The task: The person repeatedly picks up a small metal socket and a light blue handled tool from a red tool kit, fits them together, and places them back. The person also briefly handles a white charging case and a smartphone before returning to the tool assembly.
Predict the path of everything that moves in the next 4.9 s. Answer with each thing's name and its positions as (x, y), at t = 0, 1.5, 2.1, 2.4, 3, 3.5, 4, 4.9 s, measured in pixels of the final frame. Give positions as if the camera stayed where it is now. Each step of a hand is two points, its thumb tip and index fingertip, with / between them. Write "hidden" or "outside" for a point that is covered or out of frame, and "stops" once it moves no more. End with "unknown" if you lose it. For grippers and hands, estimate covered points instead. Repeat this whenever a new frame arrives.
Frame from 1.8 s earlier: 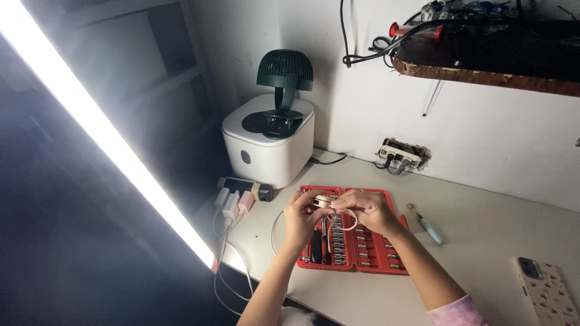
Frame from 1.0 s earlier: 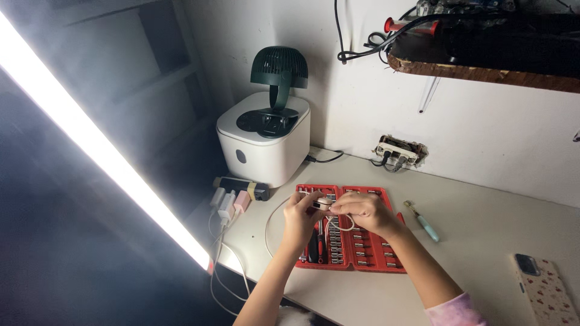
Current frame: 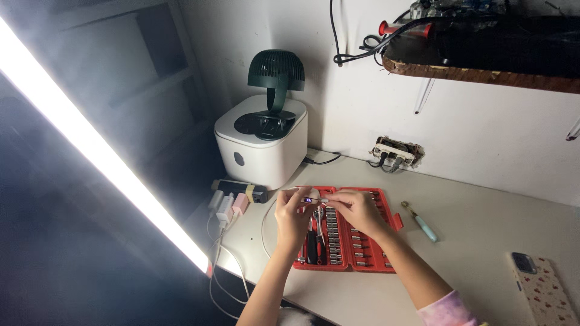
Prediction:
small white charging case: (312, 197) (247, 126) stops
white charging cable: (264, 243) (264, 236) (261, 235) (264, 227) stops
smartphone in cream patterned case: (542, 288) (542, 288) (542, 288) (542, 288) (538, 292) (540, 264) (471, 215) (423, 217)
left hand: (316, 203)/(310, 187) (286, 202)/(275, 179) (288, 201)/(280, 182) (298, 203)/(290, 184) (359, 228)/(362, 210) (367, 235)/(373, 220) (383, 233)/(380, 217) (397, 252)/(396, 210)
right hand: (329, 202)/(326, 195) (257, 137)/(253, 137) (249, 141)/(251, 126) (316, 175)/(317, 157) (511, 272)/(542, 258) (534, 236)/(533, 239) (489, 194)/(445, 200) (432, 195)/(404, 197)

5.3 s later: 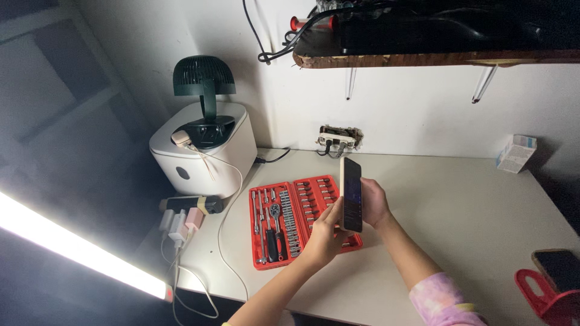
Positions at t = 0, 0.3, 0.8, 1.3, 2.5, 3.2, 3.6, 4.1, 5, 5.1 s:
smartphone in cream patterned case: (352, 195) (349, 190) (366, 184) (360, 180) (345, 189) (334, 195) (326, 209) (328, 244) (307, 207) (310, 209)
left hand: (351, 234)/(342, 195) (348, 228)/(334, 197) (335, 222)/(323, 195) (327, 216)/(319, 194) (320, 214)/(312, 193) (311, 209)/(302, 190) (291, 203)/(284, 184) (301, 246)/(324, 195) (288, 220)/(310, 175) (294, 219)/(311, 175)
right hand: (363, 178)/(347, 181) (371, 175)/(340, 175) (367, 168)/(354, 169) (353, 182)/(358, 157) (334, 198)/(339, 172) (329, 210)/(325, 173) (340, 226)/(312, 181) (336, 254)/(309, 249) (327, 200)/(327, 168) (321, 214)/(324, 173)

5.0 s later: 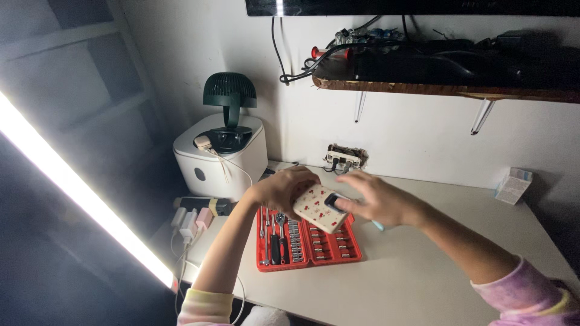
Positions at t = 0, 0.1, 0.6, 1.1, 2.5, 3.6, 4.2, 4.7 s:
smartphone in cream patterned case: (319, 206) (322, 208) (354, 237) (366, 298) (459, 233) (485, 250) stops
light blue handled brush tool: (375, 223) (375, 223) (375, 223) (375, 223) (375, 223) (375, 223) (365, 204) (354, 223)
left hand: (297, 223)/(320, 184) (302, 223)/(321, 184) (327, 247)/(352, 210) (332, 289)/(377, 265) (332, 229)/(336, 215) (316, 216)/(319, 212) (333, 229)/(336, 227) (330, 222)/(334, 217)
right hand: (336, 205)/(337, 179) (328, 218)/(333, 183) (362, 223)/(341, 210) (369, 312)/(341, 303) (443, 212)/(473, 220) (386, 204)/(397, 197) (364, 211)/(364, 203) (348, 236)/(350, 229)

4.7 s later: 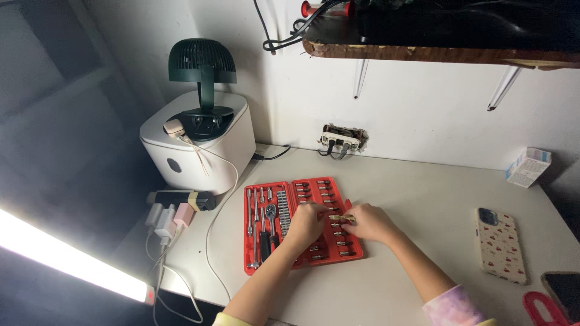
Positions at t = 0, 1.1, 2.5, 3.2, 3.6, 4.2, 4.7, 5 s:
light blue handled brush tool: (352, 219) (350, 215) (335, 217) (335, 215) stops
left hand: (323, 215)/(328, 209) (337, 229)/(342, 215) (315, 197)/(324, 191) (316, 198)/(324, 193) (317, 199)/(325, 193) stops
right hand: (345, 229)/(346, 221) (341, 226)/(344, 218) (330, 215)/(328, 212) (331, 213)/(333, 210) stops

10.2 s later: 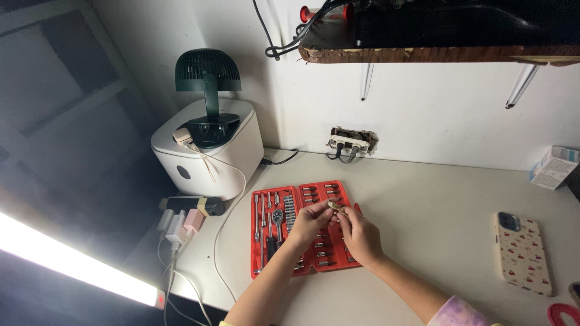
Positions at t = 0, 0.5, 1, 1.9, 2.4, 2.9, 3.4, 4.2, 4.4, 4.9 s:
light blue handled brush tool: (343, 215) (345, 214) (344, 213) (341, 216) (342, 214) (339, 216) (352, 203) (359, 212) (357, 213) (352, 221)
small metal socket bit: (330, 205) (330, 204) (329, 204) (326, 200) (324, 202) (324, 203) (337, 209) (344, 226) (343, 226) hidden
left hand: (331, 211)/(336, 201) (331, 212)/(338, 203) (331, 212)/(338, 204) (324, 205)/(329, 195) (323, 205)/(329, 201) (321, 203)/(327, 204) (335, 214)/(337, 207) (336, 227)/(340, 212) (339, 230)/(341, 222) (341, 230)/(344, 221)
right hand: (340, 217)/(344, 212) (341, 215)/(344, 209) (340, 216)/(342, 210) (339, 216)/(340, 213) (339, 215)/(341, 212) (338, 217)/(339, 213) (345, 207)/(342, 201) (351, 223)/(353, 223) (350, 225)/(352, 224) (351, 229)/(352, 222)

